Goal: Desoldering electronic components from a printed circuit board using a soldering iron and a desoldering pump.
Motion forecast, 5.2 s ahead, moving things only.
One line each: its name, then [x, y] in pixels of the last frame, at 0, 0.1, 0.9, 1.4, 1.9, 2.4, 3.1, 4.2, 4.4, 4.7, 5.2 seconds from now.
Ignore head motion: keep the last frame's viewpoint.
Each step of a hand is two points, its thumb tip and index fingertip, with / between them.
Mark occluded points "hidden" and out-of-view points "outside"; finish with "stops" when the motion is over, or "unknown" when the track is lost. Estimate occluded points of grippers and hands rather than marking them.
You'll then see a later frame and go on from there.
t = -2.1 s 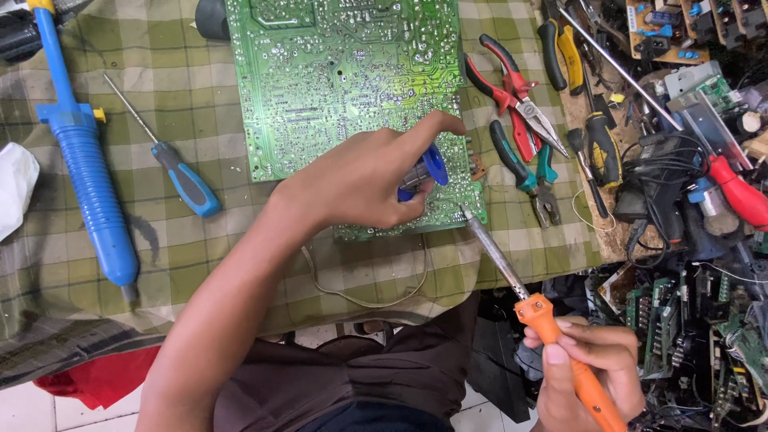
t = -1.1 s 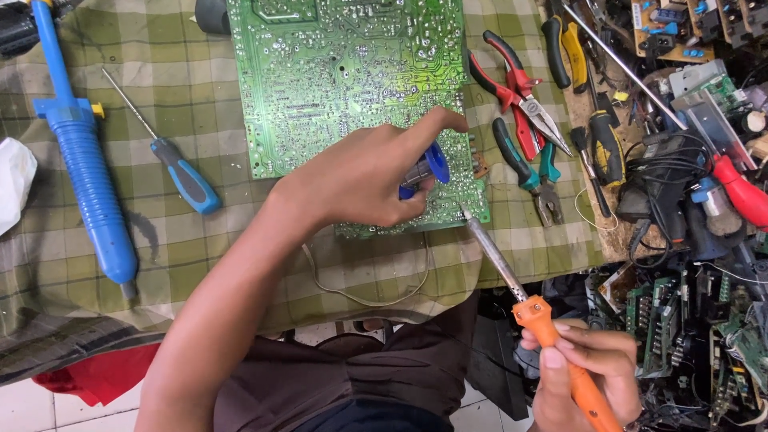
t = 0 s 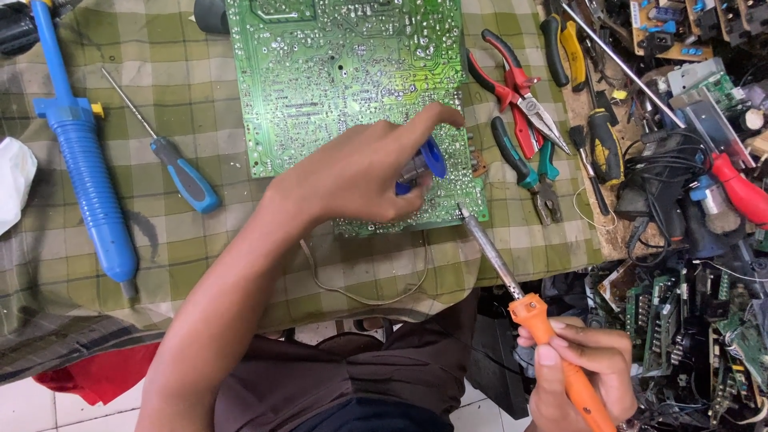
orange-handled soldering iron: [529, 310] [529, 310] [532, 314] [541, 315] [538, 314] [578, 325] [600, 319] [547, 303] stops
blue spool of solder wire: [421, 164] [414, 154] outside [201, 63] [191, 72] stops
blue desoldering pump: [76, 134] [76, 134] [76, 134] [76, 134] [76, 134] [68, 131] outside [415, 53] [419, 58] [440, 66] [449, 70]
left hand: [415, 191]/[457, 136] [410, 183]/[448, 116] [173, 25]/outside [212, 87]/[177, 44] [200, 125]/[177, 23] [129, 64]/[20, 23] [19, 70]/outside [352, 52]/[422, 46] [358, 53]/[426, 48] [381, 68]/[442, 59] [384, 67]/[446, 58]
right hand: [548, 345]/[551, 346] [547, 347]/[550, 348] [551, 350]/[557, 351] [560, 352]/[565, 351] [556, 350]/[562, 351] [606, 363]/[606, 361] [632, 349]/[630, 348] [574, 340]/[575, 341] stops

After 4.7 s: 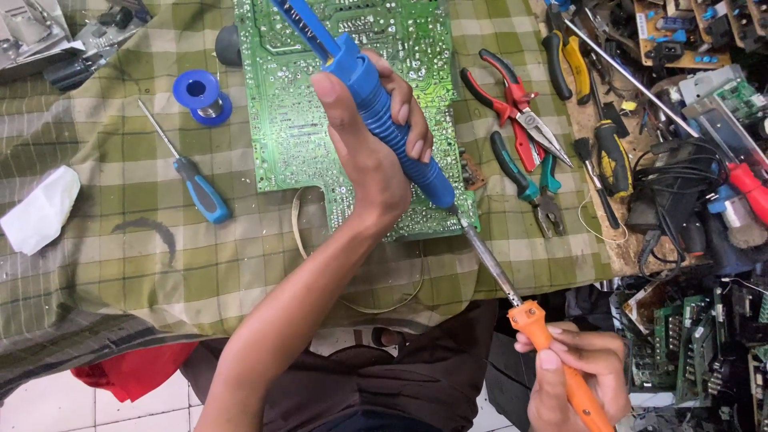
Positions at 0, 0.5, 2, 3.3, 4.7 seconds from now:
orange-handled soldering iron: [527, 317] [527, 317] [702, 329] [547, 355] [522, 320]
blue desoldering pump: [365, 90] [375, 93] [329, 211] [425, 425] [353, 65]
left hand: [323, 94]/[393, 82] [325, 92]/[396, 82] [356, 214]/[324, 210] [441, 413]/[427, 429] [317, 53]/[388, 65]
right hand: [548, 351]/[551, 355] [547, 350]/[551, 355] outside/[710, 385] outside [546, 358]/[553, 354]

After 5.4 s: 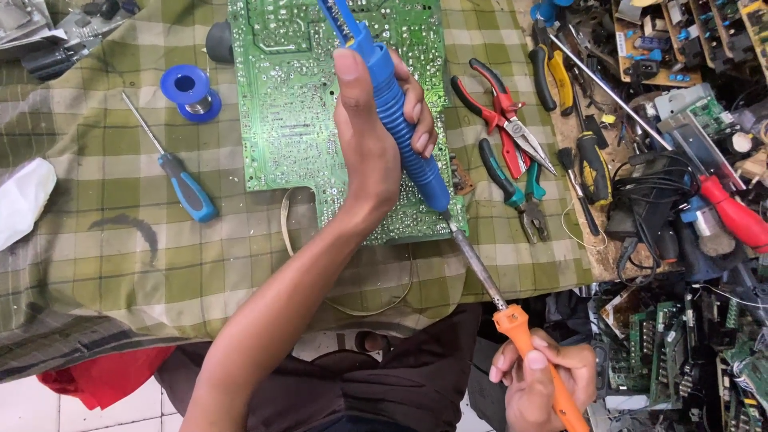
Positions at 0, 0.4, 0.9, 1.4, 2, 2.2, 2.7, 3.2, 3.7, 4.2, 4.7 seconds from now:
orange-handled soldering iron: [511, 320] [511, 320] [510, 321] [658, 358] [579, 417] outside [536, 410] [548, 428] outside outside [491, 417]
blue desoldering pump: [383, 80] [384, 85] [380, 102] [321, 173] outside outside outside outside outside outside outside
left hand: [344, 68]/[408, 85] [348, 73]/[412, 87] [346, 110]/[405, 114] [384, 170]/[328, 189] outside outside outside outside outside outside [406, 425]/outside
right hand: [535, 350]/[538, 355] [533, 351]/[539, 356] [531, 355]/[539, 359] [680, 428]/[657, 391] outside outside outside outside outside outside outside

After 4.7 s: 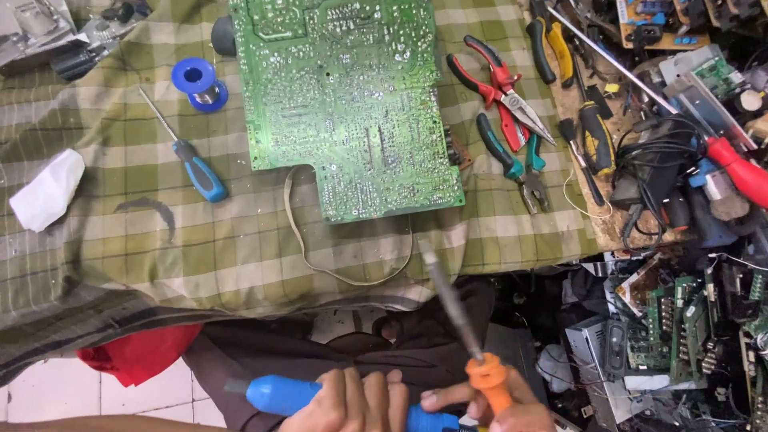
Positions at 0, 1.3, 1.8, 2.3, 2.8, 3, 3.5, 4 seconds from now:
orange-handled soldering iron: [486, 371] [507, 299] [493, 286] stops
blue desoldering pump: [396, 419] [330, 54] [370, 7] [338, 34] [348, 46] [351, 47] [354, 51] [363, 57]
left hand: [397, 367]/[379, 401] [286, 36]/[360, 80] outside/[395, 28] [298, 12]/[365, 44] [309, 30]/[376, 58] [308, 31]/[379, 60] [309, 38]/[381, 66] [322, 47]/[390, 71]
right hand: [495, 422]/[462, 406] [526, 351]/[534, 336] [508, 326]/[513, 323] [507, 318]/[509, 315] [506, 318]/[508, 318] stops

